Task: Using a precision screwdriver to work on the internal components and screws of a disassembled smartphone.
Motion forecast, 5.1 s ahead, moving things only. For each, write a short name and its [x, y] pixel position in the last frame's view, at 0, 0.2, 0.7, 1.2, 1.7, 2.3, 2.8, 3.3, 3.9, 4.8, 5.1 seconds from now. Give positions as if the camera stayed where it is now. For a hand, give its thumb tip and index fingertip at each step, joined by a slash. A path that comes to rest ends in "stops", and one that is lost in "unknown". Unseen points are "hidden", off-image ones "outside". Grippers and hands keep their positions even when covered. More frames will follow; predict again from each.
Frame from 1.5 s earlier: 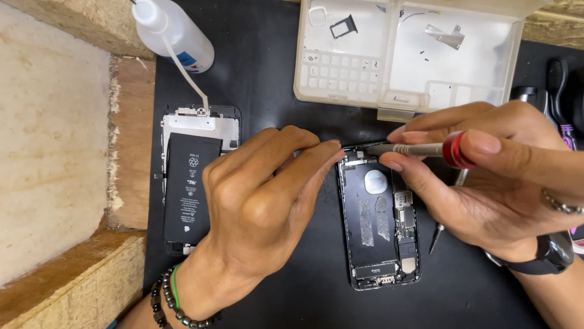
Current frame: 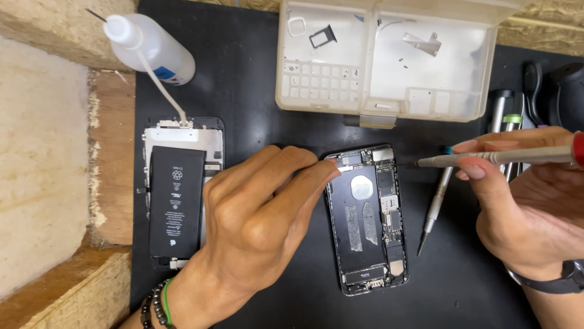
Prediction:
silver precision screwdriver with red cap: [500, 157] [503, 170] [495, 163] [489, 165] [469, 181] [457, 186] [473, 178] [461, 181] [468, 187] [476, 181] [498, 175]
left hand: [329, 158]/[329, 164] [330, 157]/[331, 163] [335, 154]/[336, 163] [333, 154]/[335, 163] [330, 156]/[331, 165] [332, 162]/[332, 168] [334, 163]/[334, 167] [333, 162]/[337, 166] [338, 161]/[339, 161] [330, 159]/[328, 156] [323, 155]/[328, 148]
right hand: [462, 139]/[491, 165] [461, 155]/[475, 184] [453, 153]/[552, 141] [438, 157]/[497, 171] [481, 184]/[471, 170] [440, 182]/[440, 182] [427, 179]/[540, 176] [449, 196]/[451, 165] [460, 201]/[466, 173] [462, 179]/[471, 173] [446, 169]/[493, 180]

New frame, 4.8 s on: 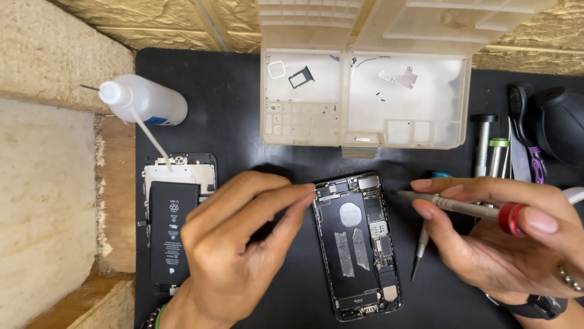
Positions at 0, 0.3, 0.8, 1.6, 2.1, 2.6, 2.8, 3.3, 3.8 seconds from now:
silver precision screwdriver with red cap: [463, 207] [487, 199] [488, 186] [492, 203] [498, 200] [493, 164] [485, 163] [462, 160] [461, 157]
left hand: [310, 193]/[308, 192] [305, 189]/[307, 184] [309, 190]/[305, 190] [329, 200]/[322, 205] [336, 211]/[335, 208] [340, 205]/[335, 208] [339, 201]/[332, 207] [337, 200]/[329, 208] [334, 199]/[329, 207]
right hand: [448, 205]/[458, 198] [436, 192]/[482, 204] [448, 175]/[501, 181] [444, 198]/[481, 205] [450, 187]/[487, 202] [464, 165]/[471, 176] [457, 168]/[467, 171] [443, 170]/[529, 124] [444, 168]/[527, 122]

